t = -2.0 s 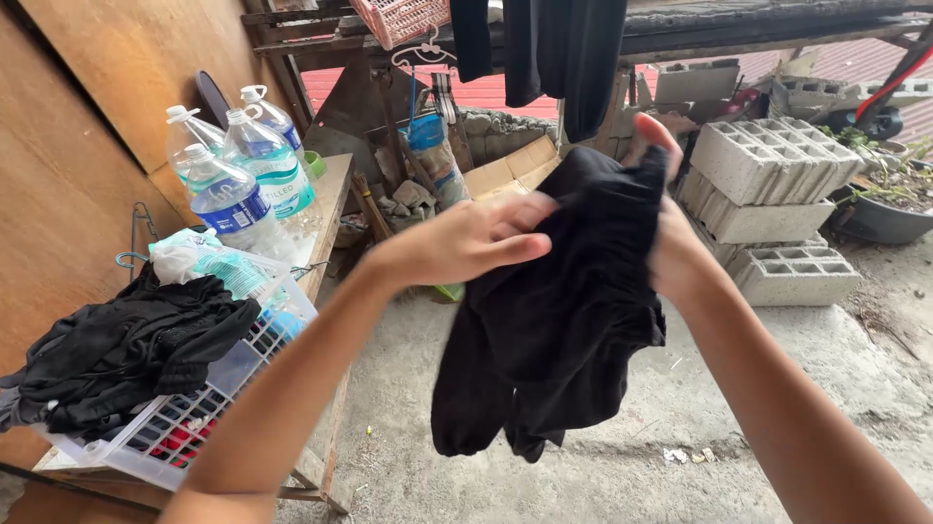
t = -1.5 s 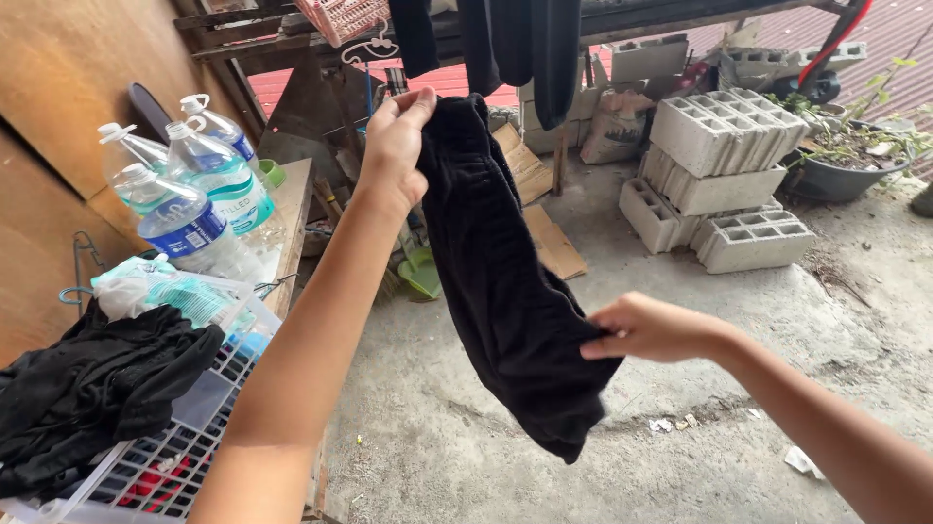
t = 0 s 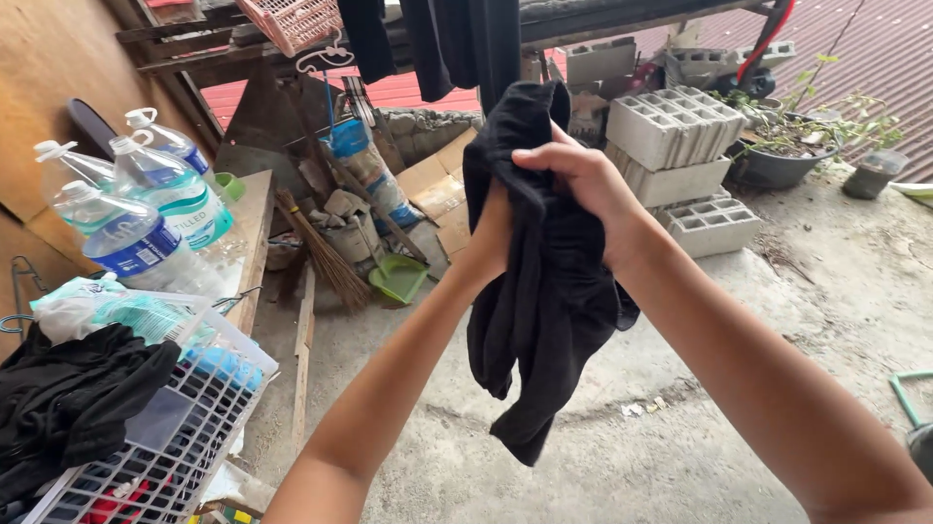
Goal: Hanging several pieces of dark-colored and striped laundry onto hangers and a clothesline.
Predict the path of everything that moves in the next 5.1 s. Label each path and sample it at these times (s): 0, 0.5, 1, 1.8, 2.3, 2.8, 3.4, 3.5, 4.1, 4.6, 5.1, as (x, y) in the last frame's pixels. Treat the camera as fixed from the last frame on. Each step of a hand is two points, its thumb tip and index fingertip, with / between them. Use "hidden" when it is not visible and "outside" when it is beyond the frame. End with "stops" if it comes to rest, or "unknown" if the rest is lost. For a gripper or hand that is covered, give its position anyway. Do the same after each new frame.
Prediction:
black jogger pants: (542, 277) (534, 299) (578, 279) (743, 185) outside outside outside outside outside outside outside
left hand: (537, 202)/(518, 153) (517, 259)/(529, 252) (592, 110)/(566, 73) outside outside unknown
right hand: (525, 157)/(507, 112) (531, 170)/(536, 132) (567, 142)/(540, 114) (904, 187)/outside outside unknown

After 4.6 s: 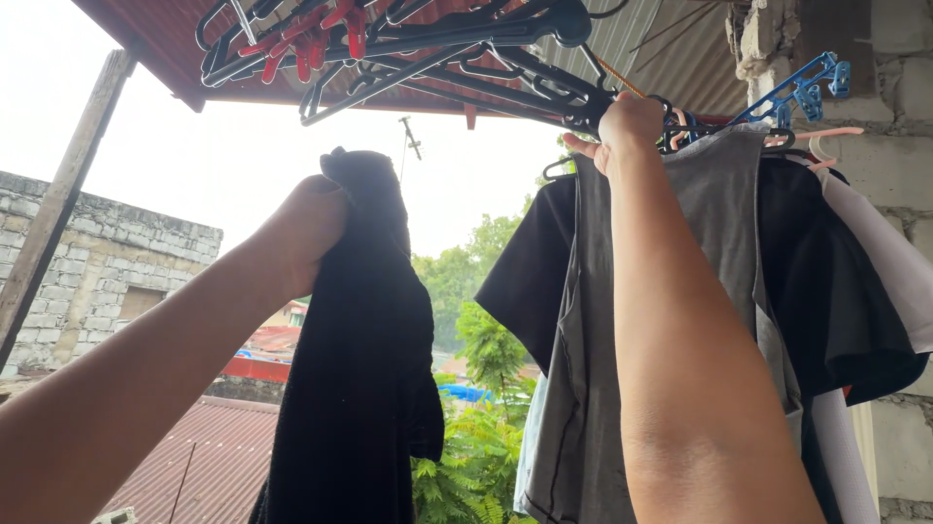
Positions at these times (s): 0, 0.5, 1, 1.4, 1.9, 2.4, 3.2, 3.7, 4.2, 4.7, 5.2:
black jogger pants: (357, 357) (349, 421) outside outside hidden hidden hidden hidden hidden hidden hidden
thin black plastic hanger: (536, 99) (550, 261) (448, 475) outside hidden hidden hidden hidden hidden hidden outside
left hand: (367, 204)/(381, 203) (359, 241)/(367, 243) (174, 396)/(191, 395) outside unknown
right hand: (623, 105)/(615, 97) (609, 341)/(600, 340) outside/(564, 515) outside unknown

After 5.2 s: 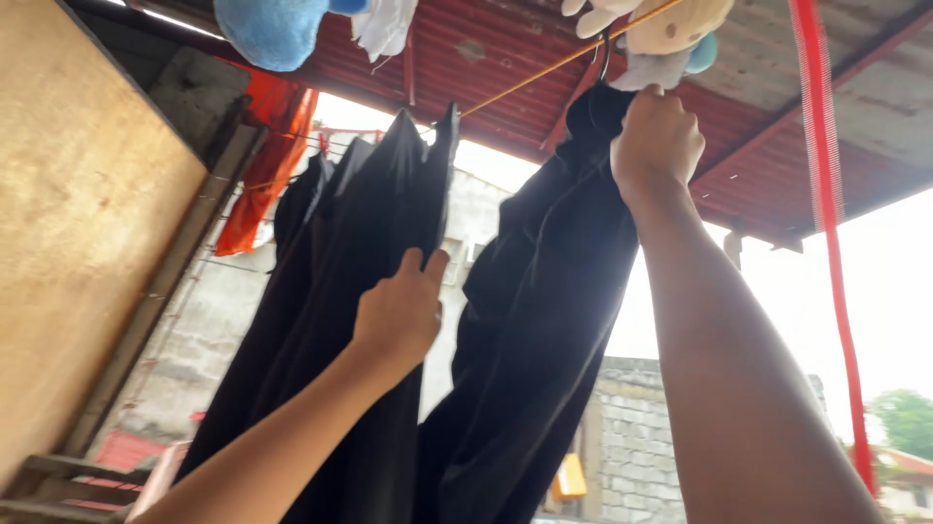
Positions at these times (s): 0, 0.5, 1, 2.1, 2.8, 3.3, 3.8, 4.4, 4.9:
black jogger pants: (539, 320) (473, 348) outside stops
thin black plastic hanger: (605, 76) (508, 147) hidden hidden hidden hidden hidden hidden hidden
left hand: (433, 302)/(436, 254) (422, 339)/(424, 299) (361, 491)/(377, 424) unknown
right hand: (631, 125)/(647, 114) (498, 179)/(524, 167) (429, 412)/(414, 345) unknown

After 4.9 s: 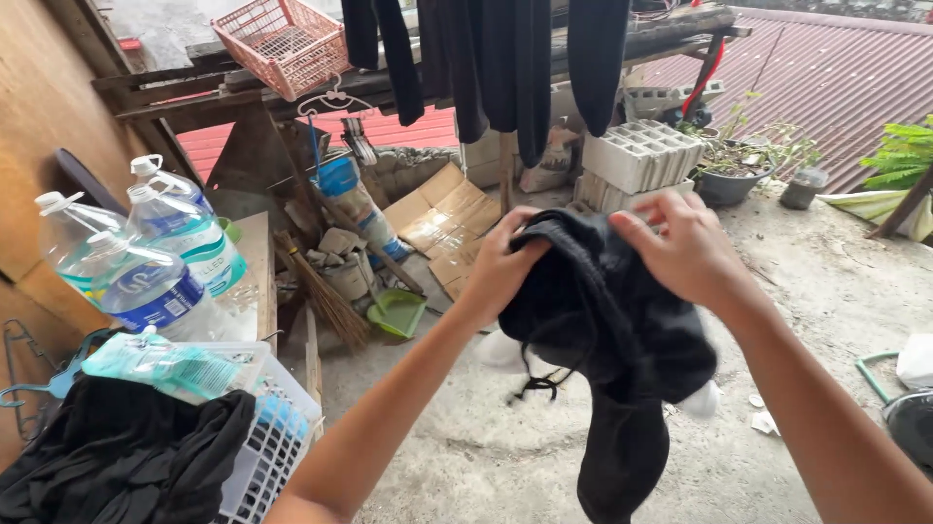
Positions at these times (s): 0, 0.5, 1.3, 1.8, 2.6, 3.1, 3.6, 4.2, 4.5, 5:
black drawstring pants with white pockets: (612, 327) (601, 338) (739, 342) (875, 311) (838, 318) (855, 269) (918, 276) (889, 319) (861, 308) (810, 277)
left hand: (546, 234)/(549, 220) (560, 230)/(561, 213) (645, 248)/(644, 227) (924, 210)/(914, 203) outside (927, 129)/(932, 131) (921, 229)/outside outside outside (912, 155)/(907, 172)
right hand: (617, 215)/(633, 214) (669, 248)/(663, 223) (909, 218)/(880, 207) outside (835, 267)/(837, 273) outside outside outside (910, 263)/outside (853, 289)/(885, 276)

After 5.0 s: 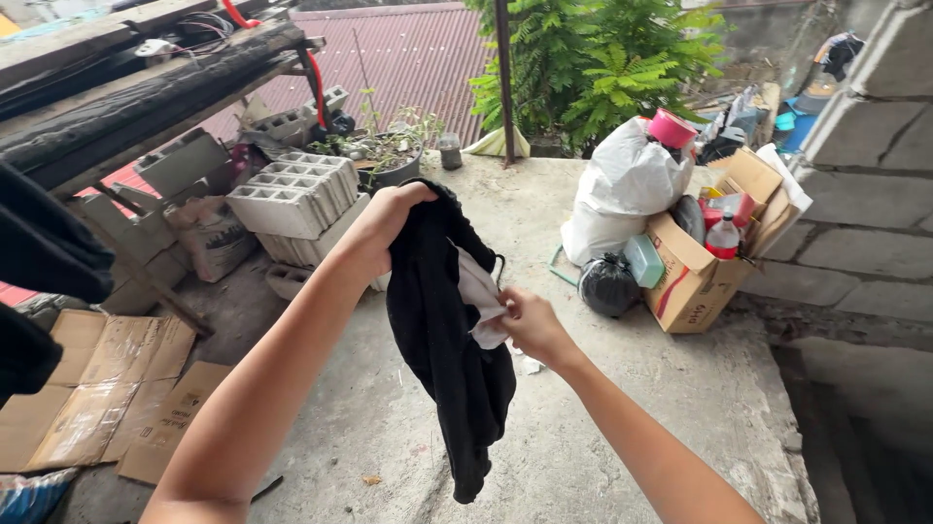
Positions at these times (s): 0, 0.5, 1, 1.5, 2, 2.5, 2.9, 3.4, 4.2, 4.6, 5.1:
black drawstring pants with white pockets: (449, 327) (441, 345) (409, 338) (410, 288) (465, 275) (534, 121) outside outside outside outside (374, 114)
left hand: (434, 194)/(442, 208) (418, 211)/(426, 224) (345, 186)/(361, 185) (351, 179)/(337, 150) (413, 114)/(434, 129) outside outside outside outside outside outside
right hand: (482, 323)/(496, 292) (410, 303)/(400, 304) (398, 263)/(408, 211) (416, 148)/(420, 156) (462, 100)/(470, 91) outside outside unknown

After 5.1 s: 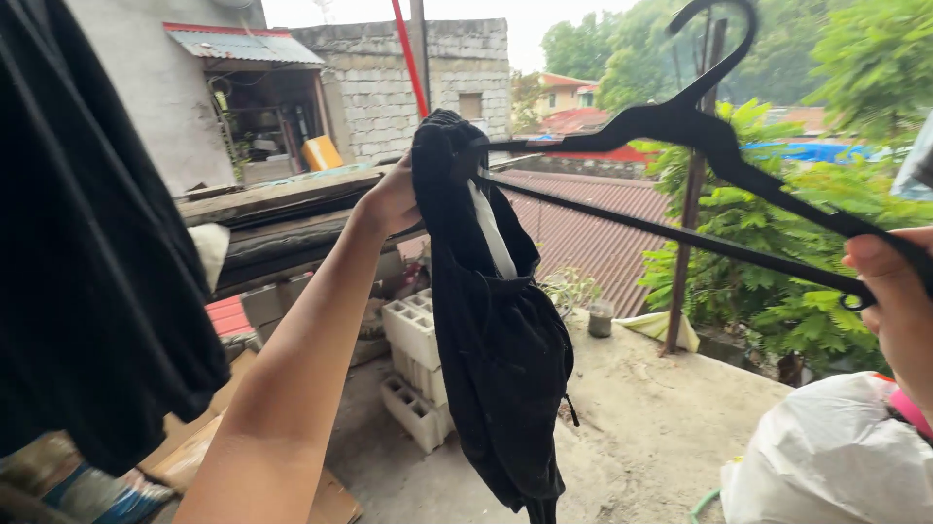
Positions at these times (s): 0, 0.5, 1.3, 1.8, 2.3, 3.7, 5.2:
black drawstring pants with white pockets: (496, 320) (348, 439) outside (308, 513) (302, 514) (327, 488) (373, 163)
thick black plastic hanger: (685, 160) (419, 281) (249, 355) (284, 386) (290, 381) (323, 332) outside
left hand: (452, 168)/(457, 143) (362, 299)/(372, 257) (196, 424)/(206, 389) (254, 448)/(261, 411) (231, 391)/(227, 378) (211, 341)/(219, 317) (189, 106)/(176, 63)
right hand: (859, 240)/(862, 258) (558, 266)/(569, 261) (407, 435)/(438, 432) (334, 462)/(339, 425) (371, 398)/(387, 348) (437, 355)/(427, 368) outside

